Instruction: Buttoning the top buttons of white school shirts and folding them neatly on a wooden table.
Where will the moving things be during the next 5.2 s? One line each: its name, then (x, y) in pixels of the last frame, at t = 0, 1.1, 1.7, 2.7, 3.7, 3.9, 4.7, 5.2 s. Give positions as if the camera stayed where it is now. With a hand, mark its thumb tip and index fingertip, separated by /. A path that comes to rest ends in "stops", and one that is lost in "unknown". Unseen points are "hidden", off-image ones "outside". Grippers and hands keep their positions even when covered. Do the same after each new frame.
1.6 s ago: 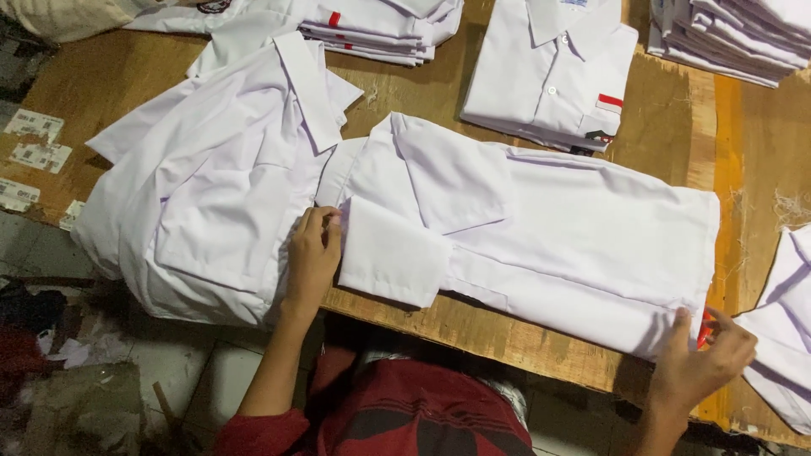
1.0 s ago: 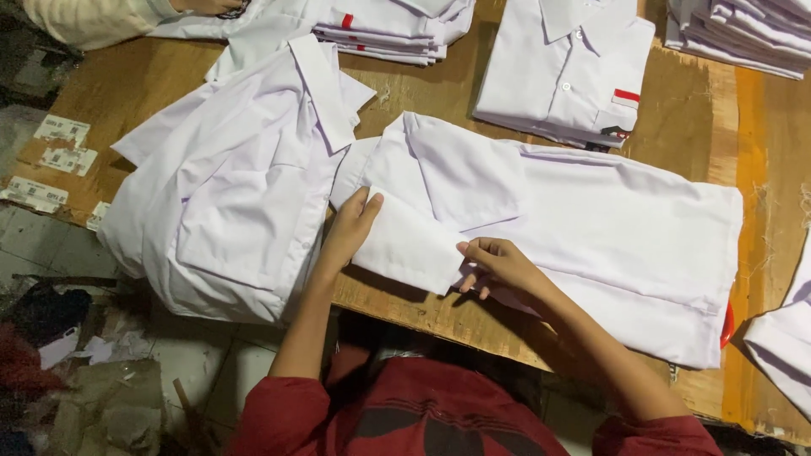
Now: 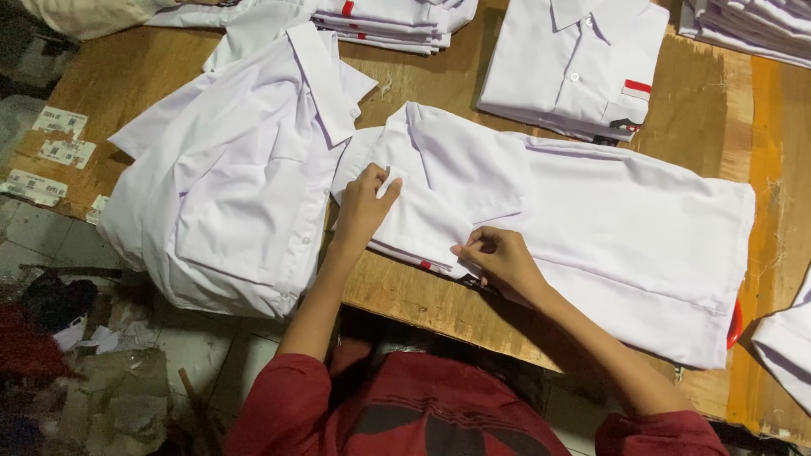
left hand: (399, 180)/(385, 181) (395, 209)/(407, 178) (393, 258)/(411, 229) (341, 218)/(335, 218) (342, 232)/(336, 230) (331, 211)/(328, 202) (406, 192)/(397, 165) (438, 220)/(450, 191)
right hand: (454, 254)/(466, 251) (462, 246)/(460, 254) (446, 247)/(434, 224) (389, 234)/(377, 212) (393, 203)/(395, 171) (369, 239)/(359, 216) (456, 244)/(443, 226) (536, 249)/(537, 227)

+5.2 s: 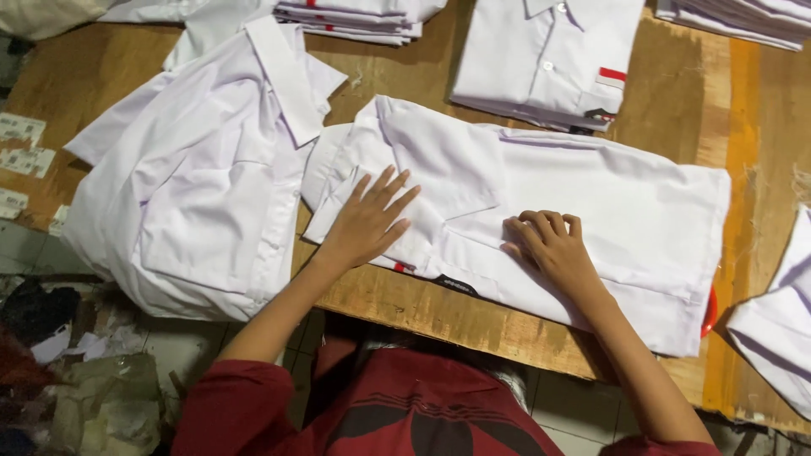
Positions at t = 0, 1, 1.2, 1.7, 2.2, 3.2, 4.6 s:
left hand: (410, 219)/(421, 189) (424, 221)/(432, 200) (467, 242)/(473, 227) (415, 196)/(413, 176) (379, 202)/(352, 170) (349, 210)/(333, 207) (371, 102)/(375, 105)
right hand: (511, 244)/(511, 221) (608, 280)/(617, 252) (533, 247)/(536, 234) (541, 292)/(539, 294) (583, 291)/(591, 270) (698, 307)/(708, 315) (498, 125)/(511, 112)

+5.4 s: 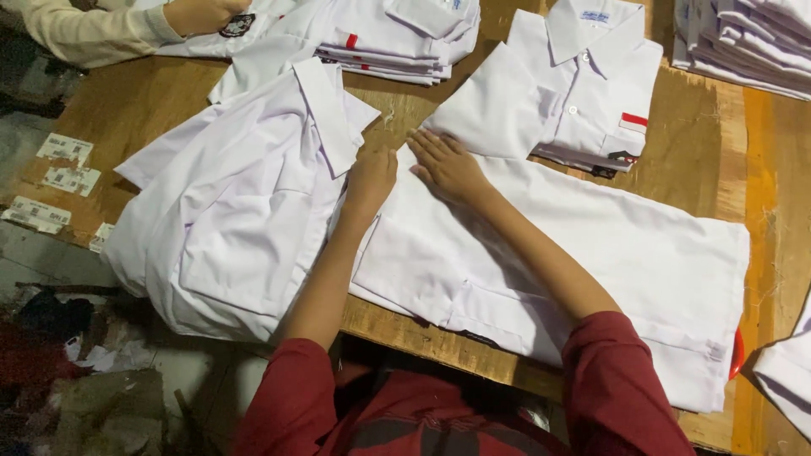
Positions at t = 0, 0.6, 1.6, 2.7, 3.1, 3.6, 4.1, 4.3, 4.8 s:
white short-sleeved school shirt: (539, 263) (533, 256) (529, 261) (521, 269) (521, 277) (530, 279) stops
left hand: (392, 146)/(388, 159) (417, 151)/(411, 138) (499, 221)/(515, 199) (502, 205)/(520, 196) (514, 246)/(512, 238) (418, 167)/(432, 140) (411, 169)/(415, 153) (412, 170)/(414, 151) (413, 176)/(399, 151)
right hand: (415, 168)/(406, 141) (527, 184)/(517, 173) (774, 232)/(782, 224) (733, 255)/(731, 255) (722, 310)/(706, 290) (560, 218)/(566, 219) (506, 226)/(511, 219) (440, 314)/(444, 315) (566, 256)/(552, 227)

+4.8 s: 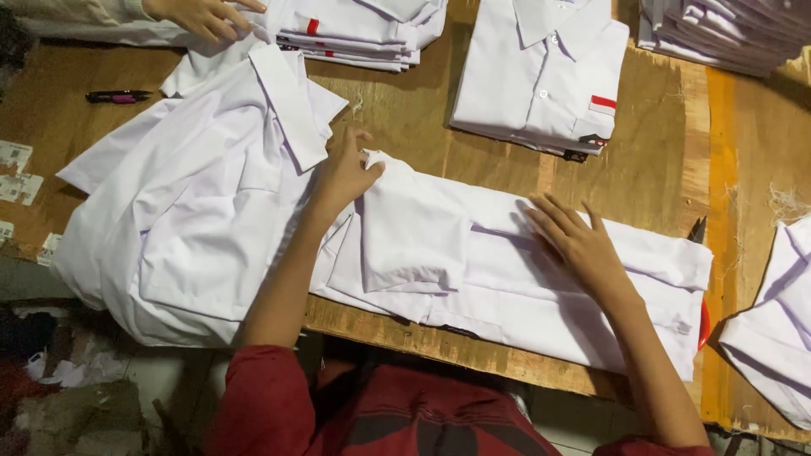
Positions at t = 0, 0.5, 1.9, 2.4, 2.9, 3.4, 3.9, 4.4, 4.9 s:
white short-sleeved school shirt: (509, 269) (498, 267) (506, 267) (503, 267) (494, 268) (499, 266) (508, 253) (521, 252) (521, 255)
left hand: (383, 167)/(367, 142) (383, 154)/(376, 153) (428, 239)/(416, 231) (456, 225)/(466, 202) (425, 206)/(430, 182) (406, 177)/(385, 174) (391, 145)/(382, 158) (394, 154)/(401, 144) (412, 175)/(415, 197)
right hand: (540, 241)/(526, 213) (634, 231)/(645, 225) (638, 272)/(631, 257) (599, 255)/(596, 234) (639, 256)/(650, 232) (636, 246)/(652, 240) (650, 225)/(665, 227) (463, 297)/(443, 256) (499, 212)/(500, 194)

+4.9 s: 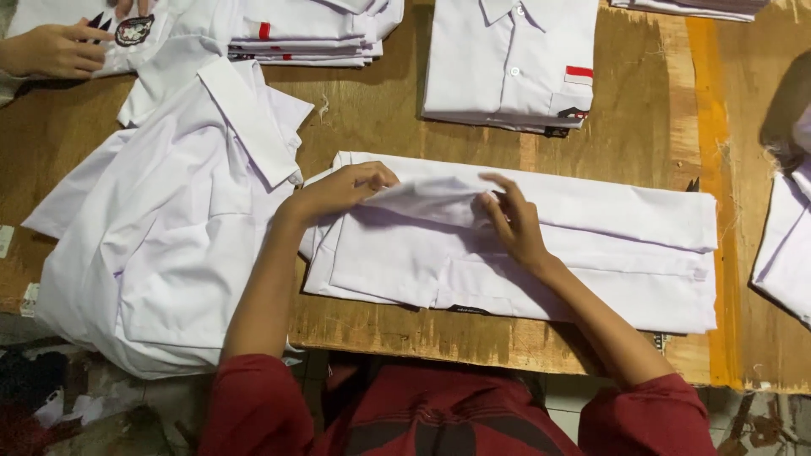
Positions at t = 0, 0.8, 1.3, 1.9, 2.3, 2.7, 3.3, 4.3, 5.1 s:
white short-sleeved school shirt: (509, 244) (510, 245) (510, 243) (510, 242) (511, 242) (509, 239) (508, 241) (496, 239) (492, 227)
left hand: (385, 178)/(394, 198) (386, 213)/(397, 200) (378, 194)/(384, 196) (375, 183)/(371, 178) (377, 180)/(361, 160) (426, 198)/(431, 163) (417, 197)/(414, 159) (407, 156)/(393, 157) (443, 199)/(450, 151)
right hand: (482, 202)/(480, 183) (462, 216)/(482, 209) (464, 202)/(470, 170) (460, 201)/(470, 177) (458, 202)/(460, 184) (431, 218)/(430, 181) (482, 219)/(478, 184) (689, 224)/(726, 210) (675, 199)/(680, 188)

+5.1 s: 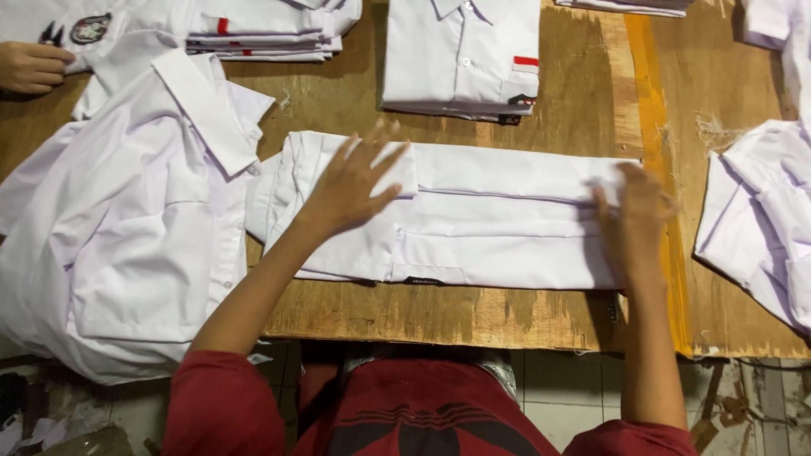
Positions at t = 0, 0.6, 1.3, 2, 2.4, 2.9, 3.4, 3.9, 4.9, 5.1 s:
left hand: (399, 186)/(404, 140) (392, 202)/(408, 175) (431, 197)/(450, 191) (534, 200)/(537, 202) (555, 215)/(570, 196) (554, 215)/(565, 200) (549, 212)/(557, 206) (556, 219)/(560, 209) (558, 238)/(562, 201) (558, 239)/(562, 201)
right hand: (611, 176)/(618, 168) (647, 211)/(655, 207) (624, 215)/(616, 205) (629, 197)/(642, 202) (618, 182)/(640, 174) (656, 190)/(661, 192) (636, 195)/(641, 205) (637, 156)/(641, 161) (616, 200)/(642, 216) (600, 208)/(637, 218)

